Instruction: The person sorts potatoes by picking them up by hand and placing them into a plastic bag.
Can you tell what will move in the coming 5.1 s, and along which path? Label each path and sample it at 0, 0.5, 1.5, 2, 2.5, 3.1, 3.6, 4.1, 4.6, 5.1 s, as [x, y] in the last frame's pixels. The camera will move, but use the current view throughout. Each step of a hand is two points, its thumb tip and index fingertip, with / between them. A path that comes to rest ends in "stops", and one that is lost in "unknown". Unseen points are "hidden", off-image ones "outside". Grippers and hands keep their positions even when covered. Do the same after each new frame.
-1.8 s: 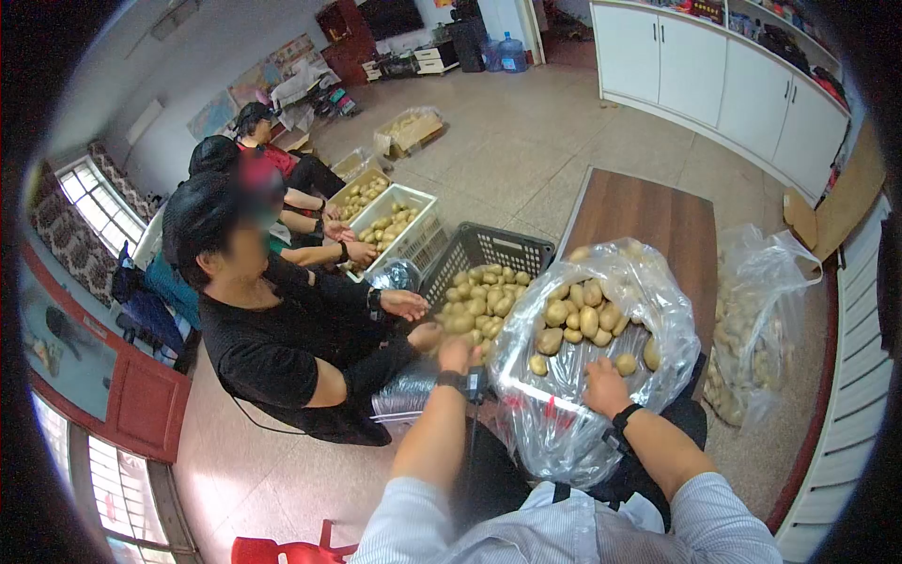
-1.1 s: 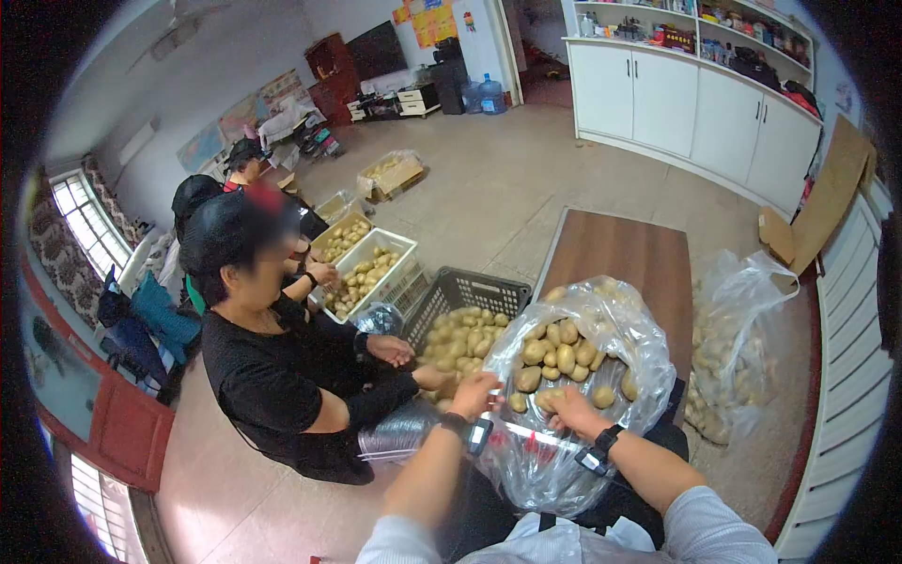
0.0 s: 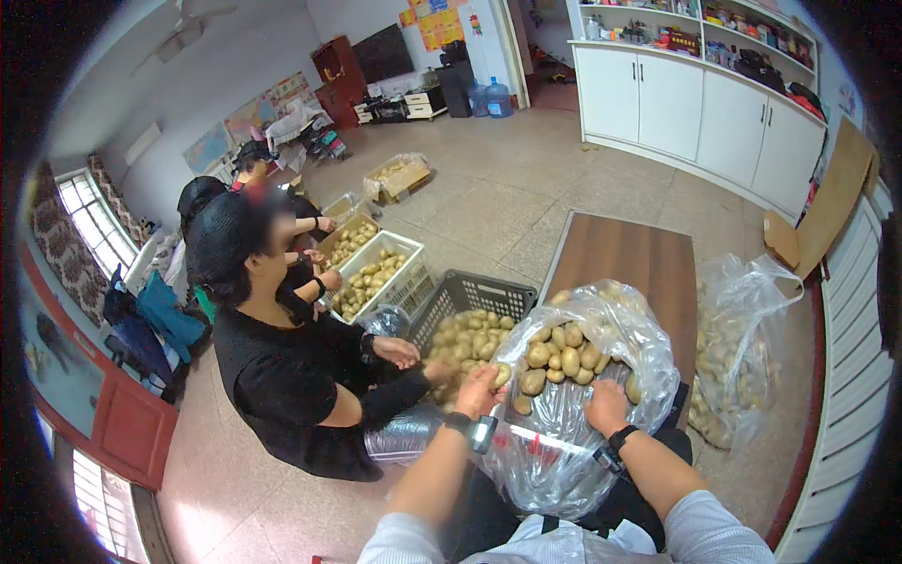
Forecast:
yellow potato: hidden hidden hidden [564, 405] [519, 403] [482, 387] [454, 379] hidden hidden hidden
left hand: [495, 367]/[501, 368] [455, 370]/[462, 369] [474, 388]/[454, 390] [471, 374]/[475, 372] [512, 380]/[519, 392] [479, 370]/[486, 374] [447, 372]/[454, 372] [448, 372]/[448, 371] [440, 372]/[447, 371] [467, 370]/[468, 367]
right hand: [592, 401]/[596, 388] [599, 406]/[600, 398] [576, 415]/[583, 404] [561, 406]/[560, 402] [523, 401]/[525, 415] [562, 398]/[565, 408] [609, 375]/[615, 360] [610, 378]/[617, 360] [618, 379]/[627, 367] [633, 371]/[634, 365]

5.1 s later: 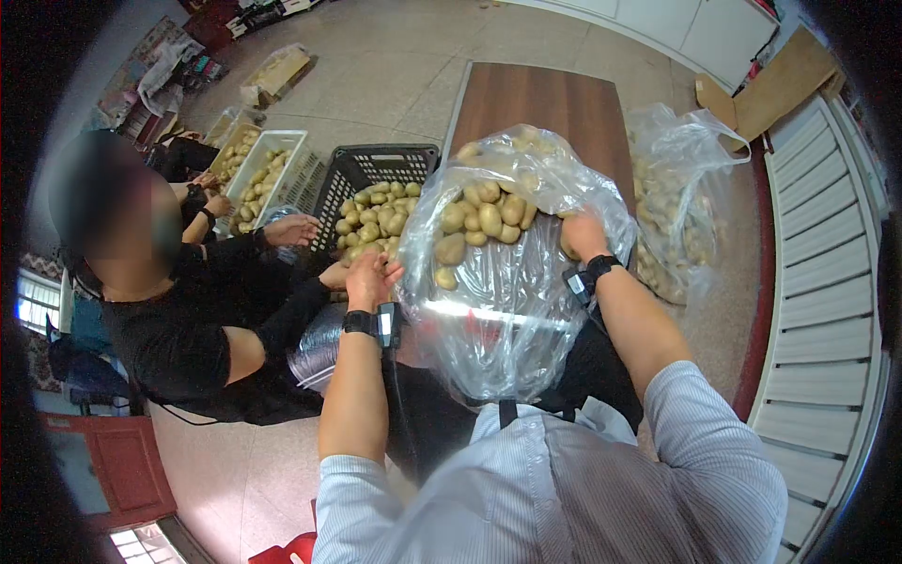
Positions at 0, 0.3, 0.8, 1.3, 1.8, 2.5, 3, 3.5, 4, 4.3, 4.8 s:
large yellow potato: [568, 244] [558, 238] [535, 256] [519, 273] [516, 257] [488, 267] [482, 282] [423, 239] [373, 254] stops
left hand: [373, 254]/[375, 250] [383, 251]/[386, 249] [392, 250]/[396, 246] [399, 258]/[403, 256] [419, 256]/[424, 256] [476, 263]/[479, 265] [474, 269]/[474, 273] [398, 235]/[414, 232] [346, 251]/[366, 249] [342, 258]/[360, 252] [357, 257]/[362, 259]
right hand: [567, 223]/[568, 216] [558, 235]/[566, 228] [535, 268]/[549, 237] [518, 292]/[515, 254] [509, 272]/[516, 238] [501, 237]/[474, 259] [493, 254]/[486, 272] [493, 271]/[493, 286] [491, 285]/[500, 300] [491, 304]/[501, 300] [492, 340]/[510, 310]

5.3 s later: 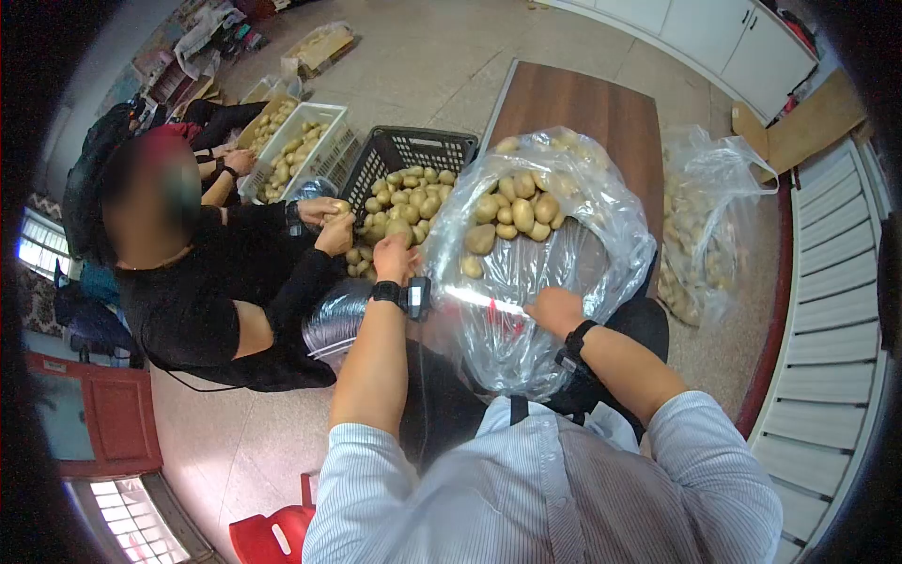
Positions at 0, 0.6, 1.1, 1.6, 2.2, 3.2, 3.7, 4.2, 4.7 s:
yellow potato: hidden hidden [509, 290] [504, 274] [496, 253] [400, 236] hidden hidden hidden
left hand: [401, 232]/[403, 233] [441, 243]/[444, 247] [459, 235]/[459, 240] [462, 240]/[463, 246] [472, 235]/[473, 242] [388, 230]/[399, 226] [411, 224]/[418, 227] [469, 240]/[466, 229] [442, 222]/[442, 219]
right hand: [535, 308]/[546, 305] [537, 317]/[545, 313] [524, 326]/[533, 317] [516, 288]/[517, 278] [496, 264]/[492, 242] [548, 241]/[551, 226] [581, 190]/[595, 181] [590, 164]/[603, 164] [577, 187]/[587, 173]

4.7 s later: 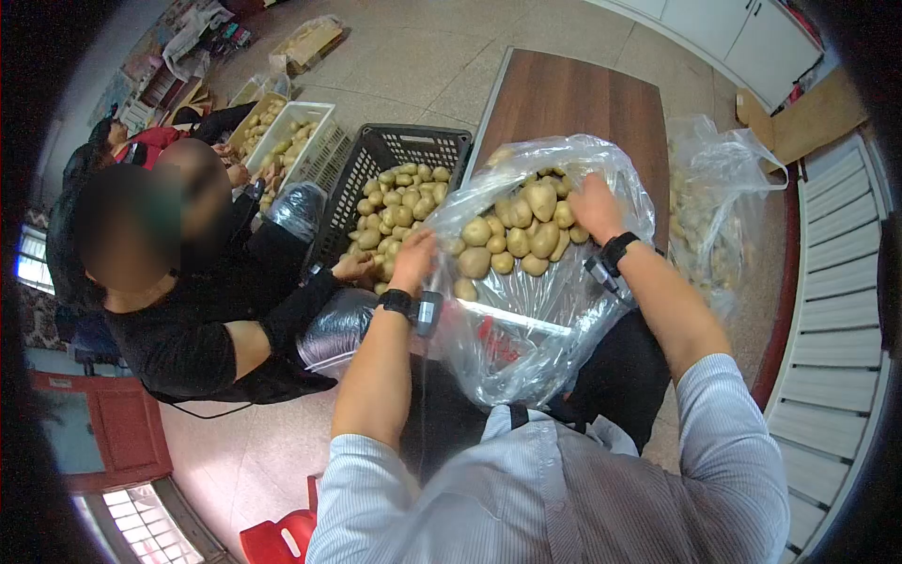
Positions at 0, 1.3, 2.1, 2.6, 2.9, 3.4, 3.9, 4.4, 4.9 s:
plump yellow potato: [544, 240] [527, 256] [477, 251] [394, 241] [389, 248] hidden hidden hidden hidden
oval yellow potato: hidden hidden hidden [535, 273] [535, 273] [535, 273] [534, 276] [534, 263] [497, 276]
left hand: [432, 237]/[434, 231] [494, 259]/[491, 260] [461, 233]/[475, 236] [379, 236]/[383, 232] [394, 249]/[382, 243] [394, 258]/[390, 251] [372, 247]/[380, 249] [428, 241]/[433, 240] [476, 256]/[478, 258]
right hand: [577, 195]/[588, 178] [524, 266]/[529, 245] [530, 267]/[537, 253] [543, 276]/[548, 251] [545, 278]/[548, 251] [548, 278]/[549, 256] [541, 281]/[543, 255] [529, 275]/[535, 253] [505, 272]/[500, 267]

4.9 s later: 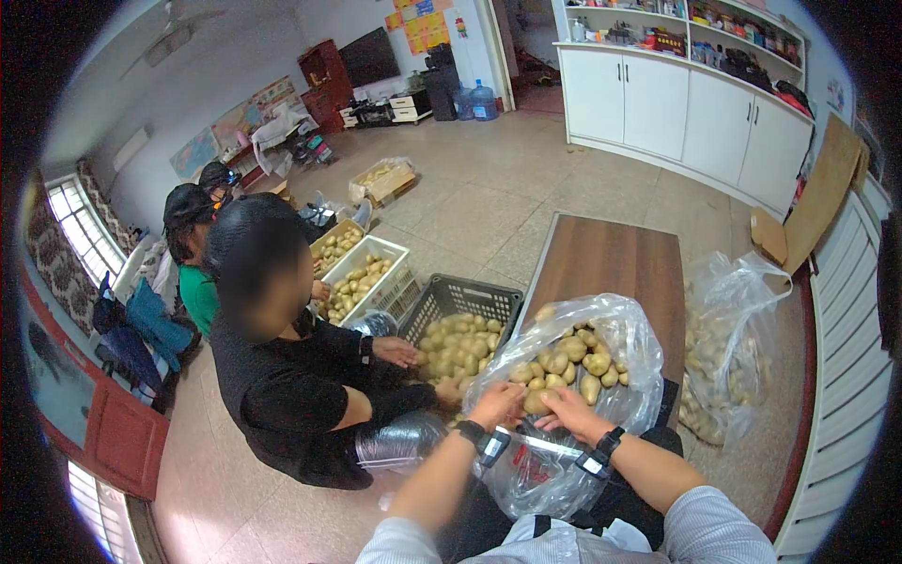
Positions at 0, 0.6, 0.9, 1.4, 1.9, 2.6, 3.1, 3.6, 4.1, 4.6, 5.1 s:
oval yellow potato: [537, 402] [525, 399] [513, 382] [451, 369] [439, 379] hidden hidden hidden hidden hidden hidden
small yellow potato: hidden hidden hidden hidden hidden [563, 413] [542, 407] [512, 392] [482, 376] [437, 383] [434, 382]
left hand: [522, 386]/[523, 389] [523, 385]/[530, 390] [511, 379]/[516, 376] [438, 364]/[447, 359] [429, 375]/[434, 370] [436, 375]/[440, 376] [503, 384]/[505, 386] [526, 391]/[531, 399] [475, 366]/[485, 366] [434, 378]/[438, 374] [435, 378]/[440, 376]
right hand: [543, 398]/[539, 396] [537, 390]/[536, 395] [551, 403]/[555, 390] [563, 420]/[561, 403] [566, 422]/[561, 407] [561, 424]/[561, 410] [535, 415]/[539, 409] [521, 409]/[523, 402] [569, 398]/[573, 380] [579, 399]/[585, 376] [584, 403]/[585, 394]

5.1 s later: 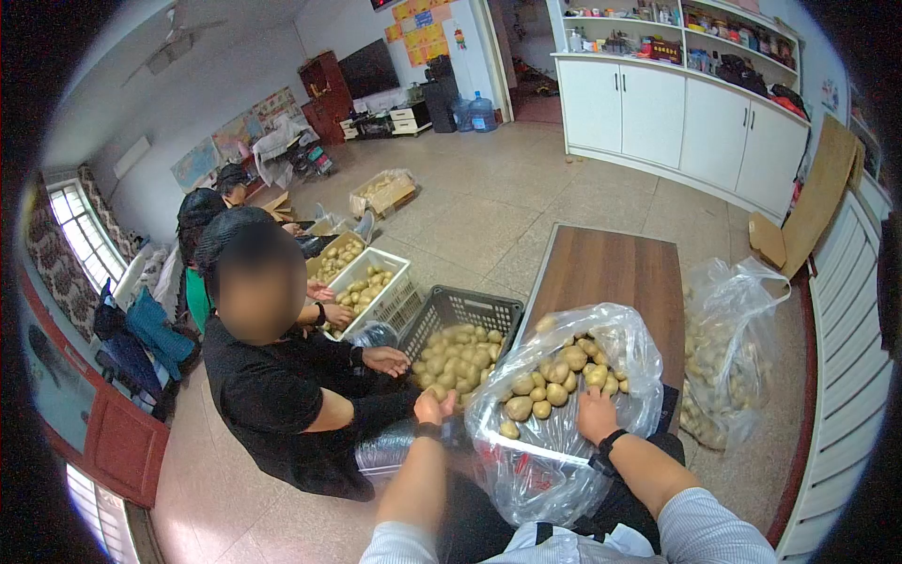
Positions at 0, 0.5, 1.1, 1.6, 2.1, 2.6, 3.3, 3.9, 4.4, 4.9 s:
elongated yellow potato: hidden hidden hidden [577, 406] [540, 403] [515, 415] [452, 388] [443, 393] hidden hidden
brownish potato: [519, 407] [519, 407] [519, 407] [519, 407] [519, 407] [519, 407] [519, 407] [519, 407] [524, 409] [547, 419]
left hand: [437, 388]/[442, 386] [431, 388]/[435, 386] [459, 379]/[459, 377] [476, 383]/[480, 384] [486, 387]/[491, 388] [513, 398]/[521, 407] [439, 384]/[449, 383] [435, 388]/[437, 391] [447, 388]/[449, 387] [462, 387]/[466, 388]
right hand: [584, 411]/[586, 402] [585, 415]/[586, 405] [584, 419]/[581, 408] [575, 414]/[574, 401] [539, 411]/[539, 394] [519, 409]/[522, 410] [551, 434]/[556, 425] [530, 425]/[523, 405] [524, 427]/[516, 418] [545, 435]/[538, 426]

